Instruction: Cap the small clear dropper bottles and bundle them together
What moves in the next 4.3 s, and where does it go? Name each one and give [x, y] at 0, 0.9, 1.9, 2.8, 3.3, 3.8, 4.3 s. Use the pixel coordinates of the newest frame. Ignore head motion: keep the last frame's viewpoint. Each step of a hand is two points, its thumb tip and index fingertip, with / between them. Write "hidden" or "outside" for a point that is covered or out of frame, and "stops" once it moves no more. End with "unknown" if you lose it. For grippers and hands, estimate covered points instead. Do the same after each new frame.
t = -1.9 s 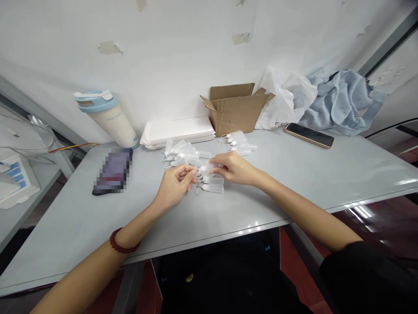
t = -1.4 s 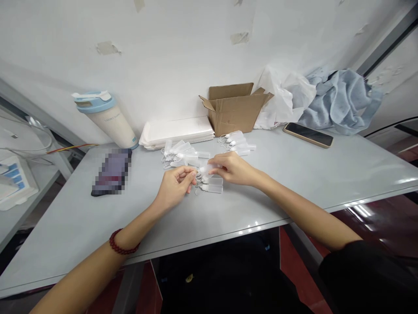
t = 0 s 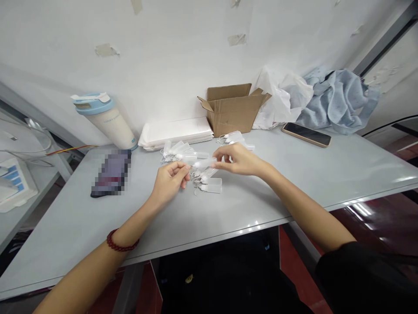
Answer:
small clear dropper bottle: [239, 153] [236, 153] [226, 158] [216, 169] stops
left hand: [192, 166]/[190, 173] [188, 166]/[188, 166] [190, 167]/[191, 167] [198, 171]/[198, 176] [201, 173]/[201, 178] stops
right hand: [211, 165]/[215, 163] [237, 155]/[237, 152] [223, 156]/[225, 160] [216, 168]/[221, 176] [214, 168]/[218, 176] stops

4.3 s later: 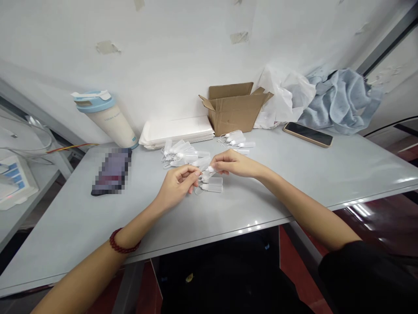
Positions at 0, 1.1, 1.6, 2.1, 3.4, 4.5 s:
right hand: [214, 167]/[216, 176] [208, 169]/[210, 177] [208, 166]/[210, 170] stops

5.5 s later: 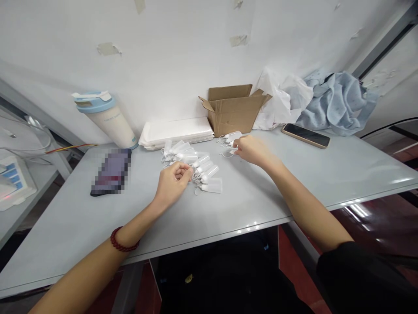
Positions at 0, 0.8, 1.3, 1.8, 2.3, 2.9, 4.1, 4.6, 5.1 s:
small clear dropper bottle: [237, 152] [235, 153] [221, 160] [219, 167] [218, 168] [216, 171] [216, 173] [214, 174] [213, 176]
left hand: [192, 170]/[191, 172] [189, 166]/[188, 170] [192, 168]/[192, 168] [198, 171]/[198, 164] [202, 174]/[201, 176] [203, 172]/[201, 177] [203, 172]/[201, 177] stops
right hand: [237, 151]/[235, 150] [233, 156]/[234, 154] [221, 163]/[221, 162] [218, 169]/[220, 173] [218, 168]/[222, 175] [215, 169]/[221, 178] [214, 170]/[221, 178] [213, 172]/[221, 176] [211, 174]/[220, 179]

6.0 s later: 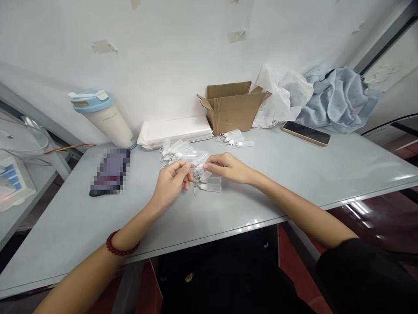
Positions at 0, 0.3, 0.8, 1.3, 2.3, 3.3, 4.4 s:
small clear dropper bottle: [246, 144] [246, 144] [246, 144] [246, 144] [246, 144] [241, 146] [211, 167]
left hand: [193, 164]/[193, 171] [197, 167]/[195, 173] [197, 170]/[195, 175] [196, 168]/[195, 174] [197, 171]/[194, 176] [188, 162]/[185, 172] [199, 169]/[200, 174]
right hand: [202, 166]/[212, 174] [201, 167]/[212, 176] [201, 172]/[211, 178] [201, 170]/[208, 177] [213, 151]/[216, 155] [239, 150]/[239, 150] [210, 166]/[208, 172]

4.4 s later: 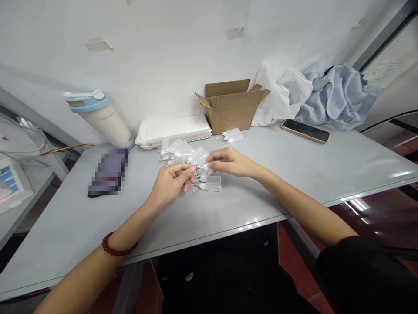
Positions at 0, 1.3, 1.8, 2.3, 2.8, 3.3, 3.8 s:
left hand: [198, 168]/[199, 173] [197, 168]/[195, 175] [196, 171]/[194, 181] [194, 165]/[195, 174] [199, 173]/[198, 179] stops
right hand: [209, 165]/[207, 171] [206, 166]/[204, 171] [202, 170]/[202, 176] [205, 166]/[204, 172] [205, 171]/[204, 176] [204, 174]/[204, 179] [206, 169]/[206, 175]

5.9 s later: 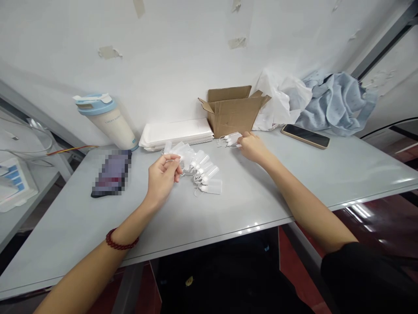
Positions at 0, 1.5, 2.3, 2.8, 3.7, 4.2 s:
small clear dropper bottle: [239, 143] [211, 171] [211, 173] [207, 168] stops
left hand: [180, 160]/[179, 160] [202, 173]/[200, 186] [203, 174]/[201, 186] [204, 176]/[203, 187] [194, 167]/[195, 175] [194, 170]/[195, 178]
right hand: [243, 147]/[238, 144] [209, 169]/[207, 171] [208, 172]/[205, 173] [207, 174]/[203, 169] [207, 164]/[206, 167] [206, 168]/[203, 170]

